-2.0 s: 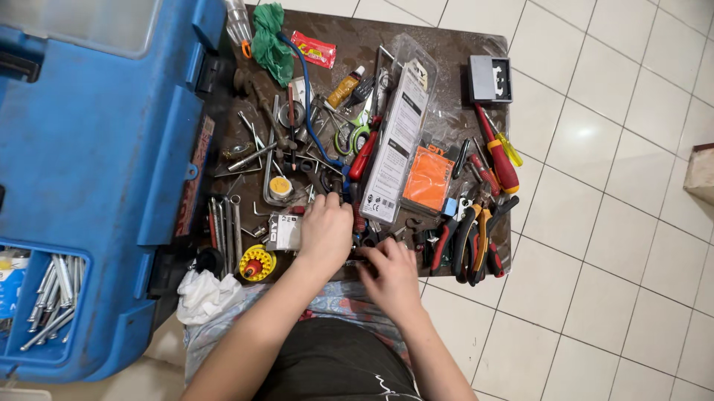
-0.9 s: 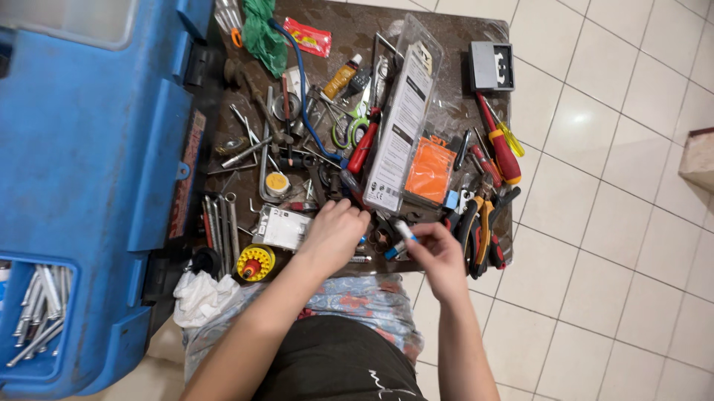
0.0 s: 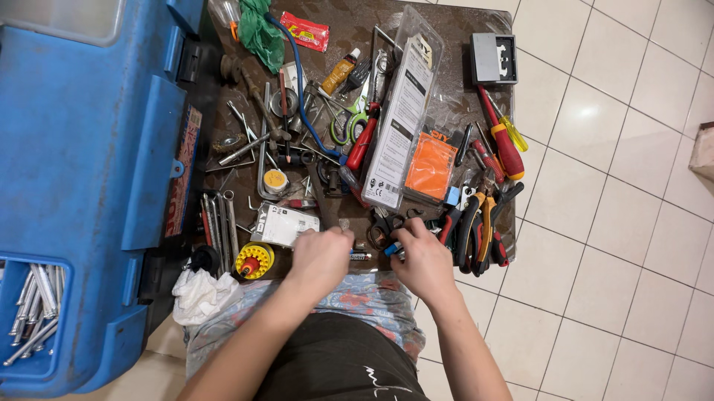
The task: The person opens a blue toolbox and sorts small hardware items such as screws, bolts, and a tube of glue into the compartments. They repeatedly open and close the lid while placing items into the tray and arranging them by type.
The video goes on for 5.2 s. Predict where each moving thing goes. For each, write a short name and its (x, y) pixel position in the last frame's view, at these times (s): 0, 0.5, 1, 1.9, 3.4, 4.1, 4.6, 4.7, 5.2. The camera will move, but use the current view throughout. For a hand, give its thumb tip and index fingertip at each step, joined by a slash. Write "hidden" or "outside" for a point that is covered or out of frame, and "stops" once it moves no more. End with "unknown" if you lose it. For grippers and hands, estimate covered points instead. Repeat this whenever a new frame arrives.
bunch of small batteries: (395, 250) (419, 227) (359, 259) hidden (255, 265) (245, 294) (241, 303) (256, 301) (303, 267)
glue tube in yellow and blue packet: outside outside outside outside hidden hidden (164, 338) (209, 312) (289, 262)
left hand: (340, 249)/(345, 243) (362, 231)/(361, 216) (325, 208)/(335, 209) (289, 257)/(288, 227) outside outside outside/(189, 382) outside/(205, 379) outside
right hand: (397, 256)/(394, 237) (407, 232)/(412, 221) (356, 268)/(360, 254) (329, 216)/(303, 216) (259, 243)/(232, 221) (248, 281)/(220, 253) (245, 282)/(205, 267) (245, 290)/(227, 265) (294, 245)/(283, 221)

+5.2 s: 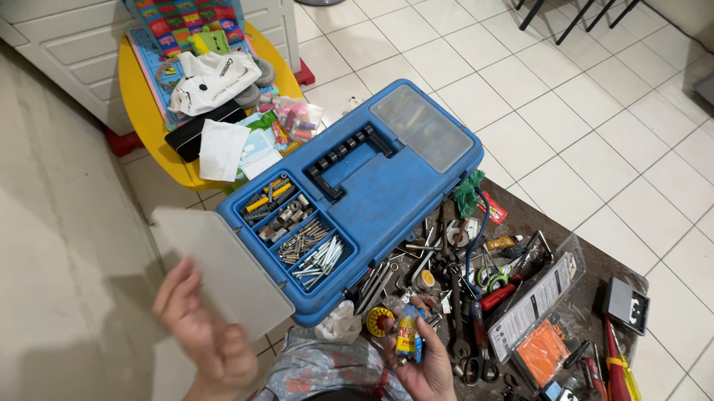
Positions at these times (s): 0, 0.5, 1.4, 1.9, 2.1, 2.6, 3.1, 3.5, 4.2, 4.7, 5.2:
blue toolbox lid: (351, 198) (351, 198) (351, 198) (351, 198) (351, 198) (351, 198) (351, 198) (351, 198) (342, 196) (352, 176) (347, 105)
translucent compartment cover: (223, 273) (301, 225) (310, 224) (310, 224) (310, 224) (310, 224) (310, 224) (310, 224) (310, 224) hidden hidden
bunch of small batteries: (415, 343) (426, 334) (426, 330) (430, 337) (429, 336) (424, 341) (433, 354) (447, 352) (451, 349) (428, 303) (383, 239)
glue tube in yellow and blue packet: (406, 332) (417, 328) (416, 327) (418, 332) (417, 332) (411, 334) (416, 344) (428, 341) (431, 341) (411, 300) (366, 243)
left hand: (229, 319)/(188, 268) (319, 233)/(321, 201) (326, 207)/(324, 202) (341, 196)/(336, 197) (333, 227)/(319, 222) (384, 247)/(389, 229) (406, 246)/(401, 235) (405, 250)/(403, 241) (452, 171)/(463, 132) (447, 118)/(437, 75) (428, 51)/(418, 19)
right hand: (422, 320)/(415, 300) (434, 314)/(428, 296) (431, 315)/(426, 296) (436, 318)/(431, 299) (433, 316)/(428, 299) (431, 325)/(427, 306) (439, 337)/(435, 317) (453, 335)/(447, 314) (457, 332)/(452, 314) (431, 285)/(425, 266) (379, 223)/(376, 209)

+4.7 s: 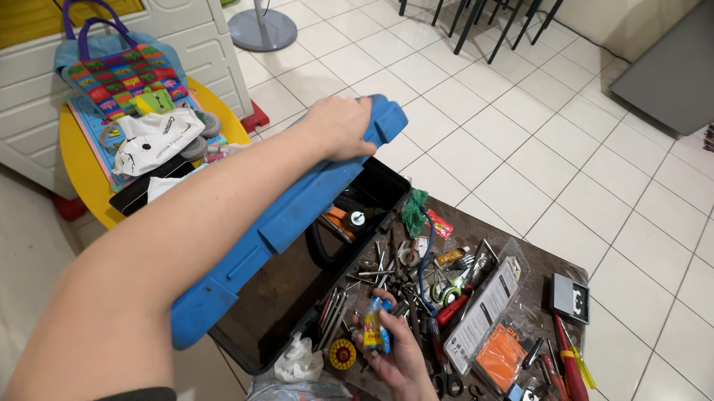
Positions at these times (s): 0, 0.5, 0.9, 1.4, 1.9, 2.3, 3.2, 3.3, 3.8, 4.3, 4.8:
blue toolbox lid: (284, 217) (270, 149) (238, 140) (208, 136) (215, 171) (215, 171) (201, 176) (198, 176) (196, 174) (192, 177) (183, 175)
bunch of small batteries: (383, 330) (327, 273) (310, 263) (316, 260) (320, 260) (326, 259) (359, 257) (355, 255) (349, 254) (339, 254) (337, 248)
glue tube in yellow and blue packet: (371, 327) (313, 275) (297, 265) (303, 262) (308, 266) (317, 270) (357, 272) (354, 271) (345, 268) (336, 266) (333, 261)
left hand: (369, 149)/(354, 112) (339, 92)/(327, 64) (309, 69)/(265, 40) (205, 76)/(190, 43) (164, 97)/(158, 87) (110, 200)/(94, 214) (165, 209)/(196, 200) (164, 208)/(194, 200) (160, 215)/(185, 205) (139, 245)/(179, 228) (148, 228)/(174, 218)
right hand: (382, 311)/(377, 292) (320, 258)/(319, 243) (303, 249)/(303, 237) (309, 245)/(310, 234) (314, 255)/(314, 242) (318, 250)/(320, 238) (357, 252)/(358, 242) (353, 250)/(354, 240) (344, 248)/(346, 237) (335, 246)/(337, 237) (332, 244)/(334, 233)

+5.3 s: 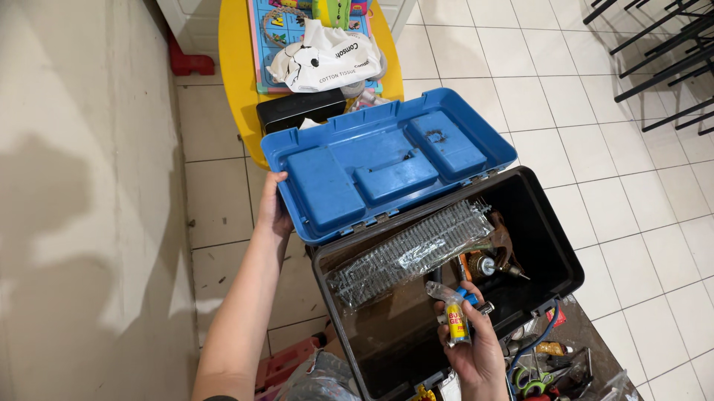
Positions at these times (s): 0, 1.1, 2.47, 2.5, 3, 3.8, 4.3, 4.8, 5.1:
bunch of small batteries: (465, 307) (466, 308) (461, 305) (461, 303) (460, 307) (457, 306) (409, 294) (401, 297) (394, 305)
left hand: (283, 171)/(300, 163) (278, 167)/(294, 156) (277, 165)/(291, 155) (277, 165)/(291, 155) (278, 166)/(291, 155) (278, 163)/(292, 151) (275, 163)/(291, 150) stops
right hand: (467, 301)/(464, 282) (468, 303)/(465, 284) (462, 300)/(460, 281) (462, 299)/(460, 280) (460, 299)/(457, 281) (456, 298)/(455, 281) (401, 306)/(398, 284) (399, 310)/(394, 282) (403, 318)/(389, 287)

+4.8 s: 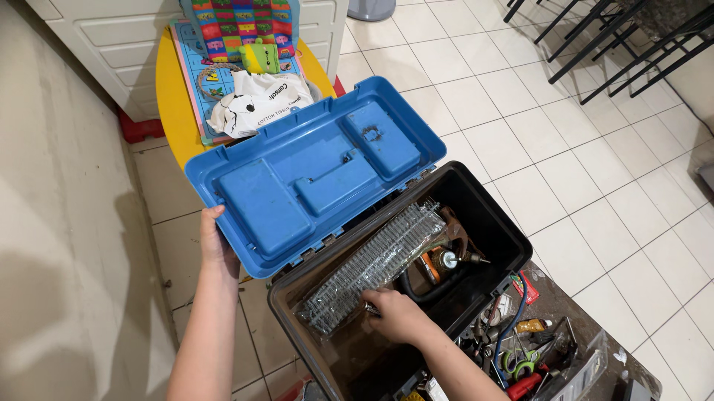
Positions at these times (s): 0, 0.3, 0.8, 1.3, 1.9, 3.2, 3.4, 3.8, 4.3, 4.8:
blue toolbox lid: (316, 176) (316, 175) (320, 169) (322, 173) (326, 181) (384, 171) (410, 219) (408, 275) (399, 285) (406, 281)
translucent compartment cover: hidden hidden hidden hidden hidden (278, 208) (322, 269) (343, 298) (344, 306) (338, 302)
bunch of small batteries: (371, 310) (368, 319) (367, 327) (369, 347) (362, 311) hidden hidden hidden hidden hidden
left hand: (220, 207)/(236, 190) (221, 204)/(237, 185) (221, 204)/(238, 185) (225, 204)/(242, 187) (226, 207)/(244, 199) (240, 267)/(252, 218) (292, 335)/(328, 307) (312, 352)/(356, 339) (322, 354)/(382, 357) (401, 363)/(409, 312)
right hand: (371, 323)/(362, 296) (379, 329)/(360, 302) (377, 339)/(359, 321) (370, 357)/(347, 332) (423, 101)/(417, 121) (498, 100)/(449, 108) (533, 113)/(470, 159) (546, 192)/(499, 199) (493, 231)/(490, 203) (452, 276)/(453, 247)

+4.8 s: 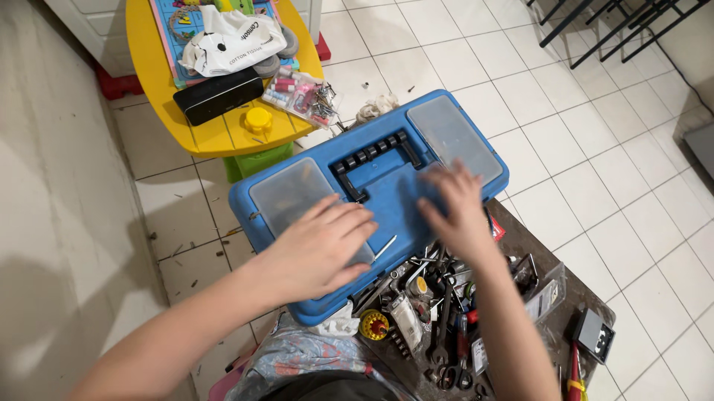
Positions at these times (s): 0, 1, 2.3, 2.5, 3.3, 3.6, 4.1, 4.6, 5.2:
translucent compartment cover: (307, 217) (229, 257) (222, 272) stops
long silver screw: (385, 246) (366, 253) (399, 252) (396, 254) (388, 249) (390, 249) (384, 224) stops
left hand: (365, 271)/(373, 225) (285, 318)/(279, 288) (321, 261)/(330, 252) (335, 250)/(343, 246) (334, 238)/(342, 238) (332, 236)/(338, 238) (339, 243)/(342, 246) (340, 253)/(339, 253) (292, 202)/(301, 202)
right hand: (420, 205)/(422, 178) (382, 254)/(383, 246) (404, 253)/(407, 248) (401, 255)/(404, 249) (393, 252)/(397, 247) (394, 250)/(399, 245) (389, 226)/(393, 222) stops

